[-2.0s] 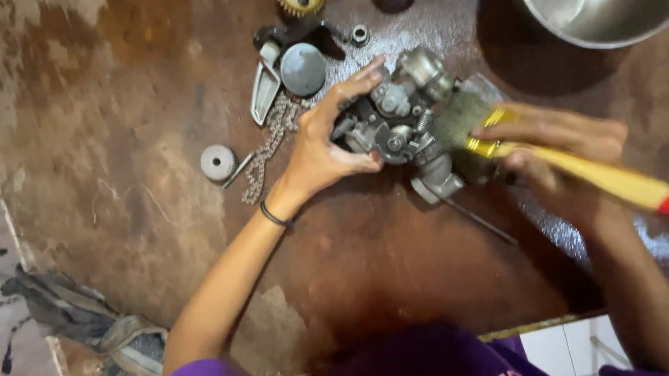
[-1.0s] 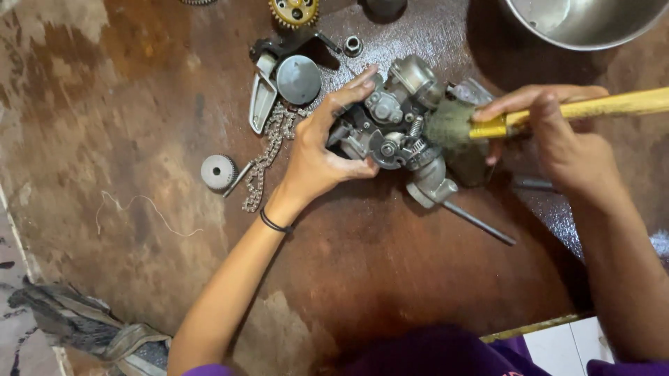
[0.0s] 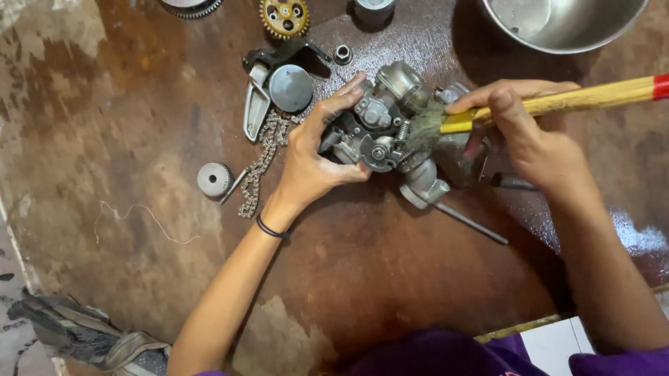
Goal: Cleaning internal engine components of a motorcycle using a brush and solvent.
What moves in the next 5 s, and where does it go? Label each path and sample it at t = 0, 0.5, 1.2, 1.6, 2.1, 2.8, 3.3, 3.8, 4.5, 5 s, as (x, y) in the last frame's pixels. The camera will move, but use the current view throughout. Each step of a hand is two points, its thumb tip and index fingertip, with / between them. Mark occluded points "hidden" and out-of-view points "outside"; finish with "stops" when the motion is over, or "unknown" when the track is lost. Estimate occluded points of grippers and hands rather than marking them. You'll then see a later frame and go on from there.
yellow paintbrush with red tip: (549, 104) (537, 124) (529, 166) (479, 229) (479, 222) (510, 168) (552, 132) (546, 126) (553, 91) (551, 63)
right hand: (489, 92)/(454, 113) (497, 113)/(464, 136) (459, 145)/(456, 130) (418, 226)/(419, 187) (427, 217)/(431, 177) (462, 152)/(459, 128) (489, 117)/(470, 129) (472, 113)/(455, 125) (476, 92)/(465, 93) (472, 66)/(464, 78)

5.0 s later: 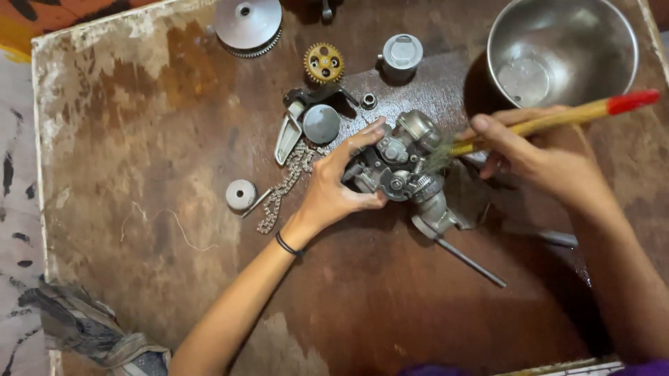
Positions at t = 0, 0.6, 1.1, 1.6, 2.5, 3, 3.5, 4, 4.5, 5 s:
yellow paintbrush with red tip: (544, 125) (542, 115) (545, 114) (548, 130) (547, 133) (548, 131) (544, 143) (544, 144) (541, 159) (537, 156)
right hand: (478, 121)/(471, 131) (479, 114)/(473, 130) (480, 115)/(470, 126) (480, 130)/(465, 142) (479, 127)/(474, 130) (474, 126)/(471, 125) (473, 138)/(464, 142) (474, 148)/(459, 153) (461, 156)/(453, 156) (465, 153)/(459, 150)

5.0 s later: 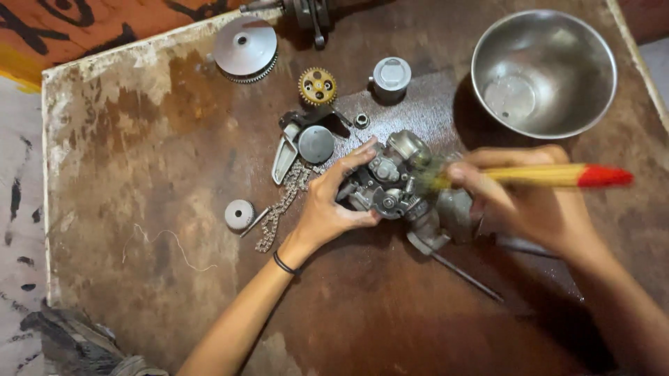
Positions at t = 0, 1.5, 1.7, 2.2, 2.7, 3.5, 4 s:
yellow paintbrush with red tip: (526, 175) (532, 172) (525, 185) (523, 161) (524, 148) (520, 134) (531, 143)
right hand: (456, 173)/(451, 170) (453, 174)/(449, 169) (451, 175)/(449, 170) (462, 148)/(459, 155) (460, 142)/(456, 153) (467, 130)/(462, 142) (462, 141)/(454, 147)

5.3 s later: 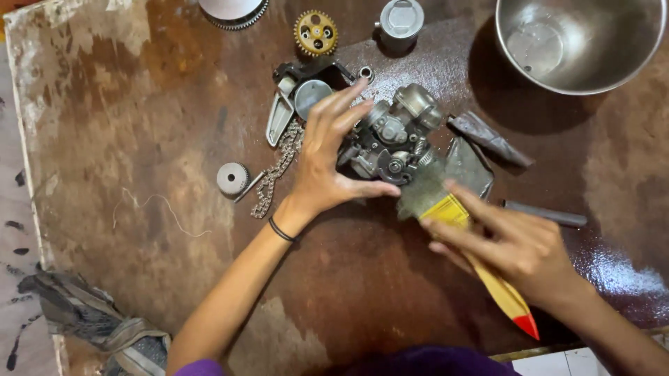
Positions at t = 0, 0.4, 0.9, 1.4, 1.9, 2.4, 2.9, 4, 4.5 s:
yellow paintbrush with red tip: (470, 249) (465, 252) (455, 248) (470, 223) (498, 235) (499, 217) (493, 263) (608, 235) (599, 233)
grey metal carburetor: (398, 142) (378, 152) (378, 152) (378, 152) (426, 134) (443, 112) (452, 123) (426, 93) outside
left hand: (400, 191)/(369, 100) (391, 159)/(412, 123) (442, 297)/(455, 245) (488, 298)/(495, 262) (466, 103)/(459, 84) (476, 64)/(452, 44) (524, 30)/(500, 8) (427, 111)/(392, 32) outside
right hand: (440, 247)/(429, 226) (427, 249)/(422, 221) (421, 242)/(415, 217) (466, 215)/(460, 181) (454, 223)/(453, 206) (463, 202)/(462, 179) (449, 260)/(443, 232) (622, 226)/(569, 162) (610, 226)/(558, 168)

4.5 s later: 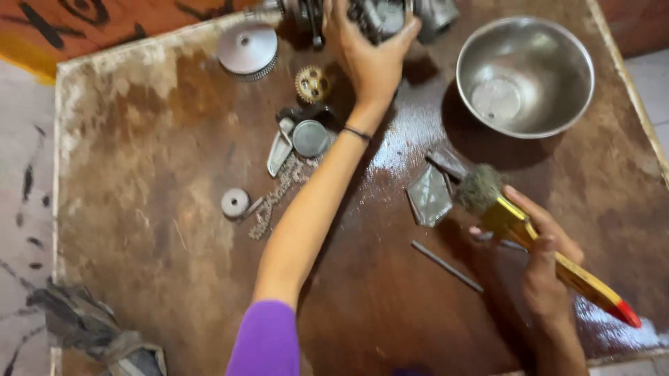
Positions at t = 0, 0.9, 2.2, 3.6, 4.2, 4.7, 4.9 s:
yellow paintbrush with red tip: (546, 248) (547, 276) (541, 99) (442, 176) (459, 187) (460, 171) (457, 179)
grey metal carburetor: (395, 16) (364, 62) stops
silver piston with recessed crown: (384, 81) (384, 81) (372, 178) (372, 185) (371, 179) (372, 175) (374, 173)
right hand: (548, 238)/(514, 195) (542, 261)/(499, 219) (533, 143)/(523, 126) (409, 188)/(406, 181) (423, 194)/(416, 186) (421, 186)/(420, 182) (419, 200)/(413, 196)

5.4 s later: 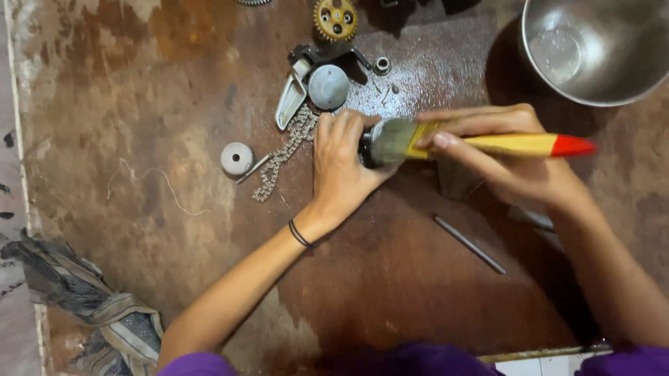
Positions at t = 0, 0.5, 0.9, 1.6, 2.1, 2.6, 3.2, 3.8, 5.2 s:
yellow paintbrush with red tip: (483, 144) (501, 139) (490, 166) (500, 145) (499, 142) (498, 144) (497, 139) (494, 144) (493, 153)
left hand: (396, 162)/(376, 127) (394, 168)/(388, 120) (392, 167)/(385, 123) (405, 170)/(389, 122) (399, 168)/(387, 123) (385, 165)/(388, 120) (398, 170)/(386, 122) (394, 171)/(387, 123) (394, 168)/(392, 121)
right hand: (439, 146)/(427, 142) (450, 143)/(444, 140) (442, 164)/(434, 157) (448, 133)/(440, 141) (445, 140)/(438, 140) (444, 141)/(433, 145) (448, 136)/(441, 135) (442, 135)/(433, 137) (441, 140)/(436, 147)

